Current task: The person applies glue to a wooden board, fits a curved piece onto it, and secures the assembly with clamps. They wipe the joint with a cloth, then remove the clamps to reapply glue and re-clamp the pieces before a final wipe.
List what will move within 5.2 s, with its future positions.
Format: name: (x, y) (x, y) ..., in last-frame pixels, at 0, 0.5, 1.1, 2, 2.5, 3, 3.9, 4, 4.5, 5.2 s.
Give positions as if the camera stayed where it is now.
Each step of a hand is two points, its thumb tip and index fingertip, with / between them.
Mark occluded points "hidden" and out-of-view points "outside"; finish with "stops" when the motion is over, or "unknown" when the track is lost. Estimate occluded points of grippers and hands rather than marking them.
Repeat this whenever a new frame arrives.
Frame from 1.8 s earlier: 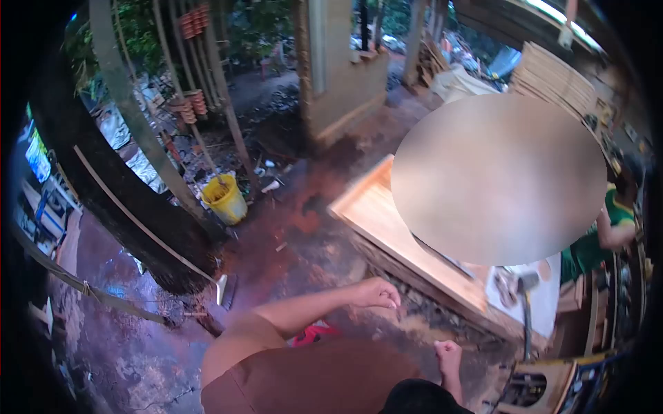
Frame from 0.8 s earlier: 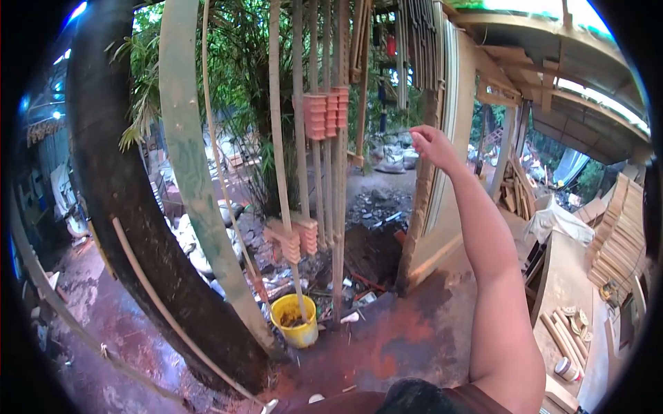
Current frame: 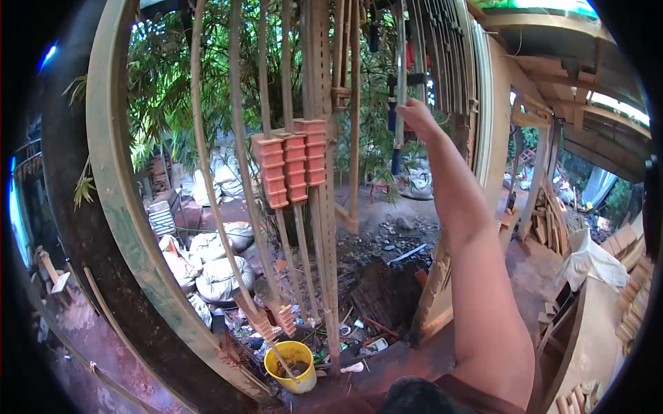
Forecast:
long steel bar clamp with blue handle: (400, 64) (456, 144) (517, 347) hidden hidden hidden hidden hidden hidden hidden

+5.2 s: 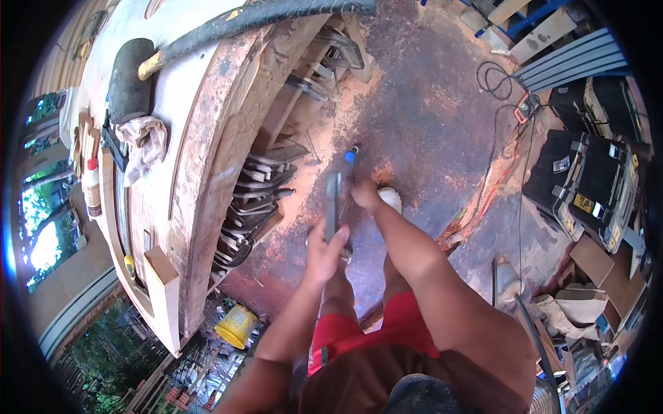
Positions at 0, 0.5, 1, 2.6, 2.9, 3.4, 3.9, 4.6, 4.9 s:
long steel bar clamp with blue handle: (340, 202) (336, 203) (351, 194) hidden (92, 394) (200, 375) (179, 375) (201, 357) (203, 356)
left hand: (346, 228)/(347, 222) (336, 220)/(339, 214) (348, 215)/(349, 205) unknown
right hand: (343, 179)/(348, 178) (355, 178)/(360, 177) (366, 167)/(373, 167) (66, 225)/(82, 230) (78, 266)/(97, 241) (181, 337)/(180, 325) (157, 335)/(153, 324) (202, 268)/(205, 264) (206, 276)/(209, 274)

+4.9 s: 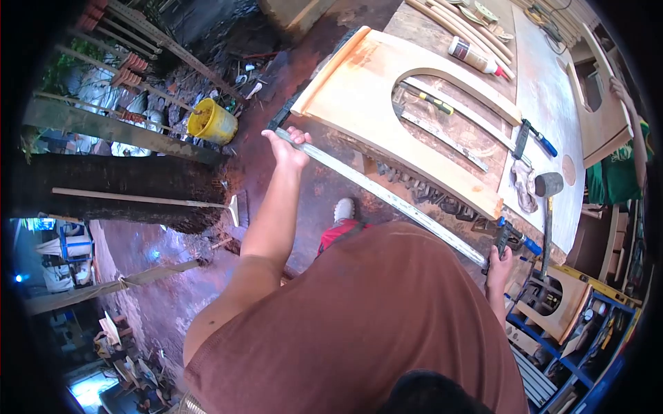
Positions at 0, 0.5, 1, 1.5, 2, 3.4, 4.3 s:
long steel bar clamp with blue handle: (383, 195) (409, 163) (426, 124) (417, 124) (436, 133) (433, 121) (442, 132)
left hand: (261, 130)/(289, 129) (276, 91)/(291, 90) (318, 65)/(331, 67) (307, 62)/(305, 74) (313, 79)/(306, 84) (314, 75)/(307, 77) (315, 76)/(305, 74)
right hand: (494, 244)/(494, 245) (512, 244)/(514, 240) (528, 197)/(519, 200) (521, 193)/(512, 206) (521, 190)/(514, 200) (509, 183)/(513, 195) (507, 189)/(510, 192)

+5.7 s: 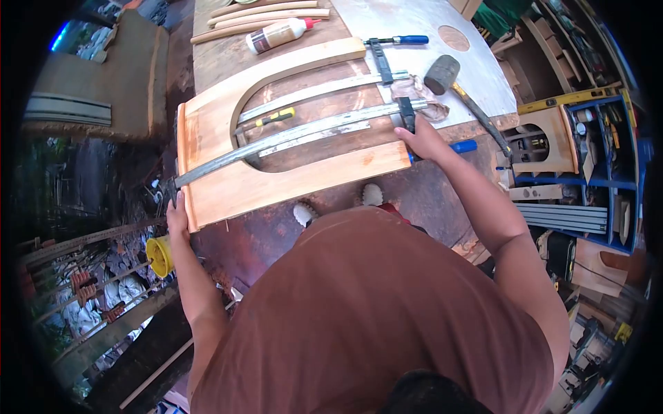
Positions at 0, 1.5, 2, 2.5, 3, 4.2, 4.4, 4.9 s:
long steel bar clamp with blue handle: (300, 132) (277, 140) (328, 126) (325, 124) (328, 124) (298, 138) (297, 138) (303, 137)
left hand: (180, 191)/(175, 195) (182, 203)/(179, 203) (395, 147)/(385, 134) (419, 146)/(400, 149) (419, 147)/(401, 149) (420, 161)/(399, 153) stops
right hand: (396, 129)/(408, 122) (400, 129)/(402, 124) (408, 120)/(402, 127) (418, 120)/(410, 131) (456, 158)/(455, 148) (461, 163)/(456, 157) (457, 161)/(452, 150) (452, 156)/(449, 146)

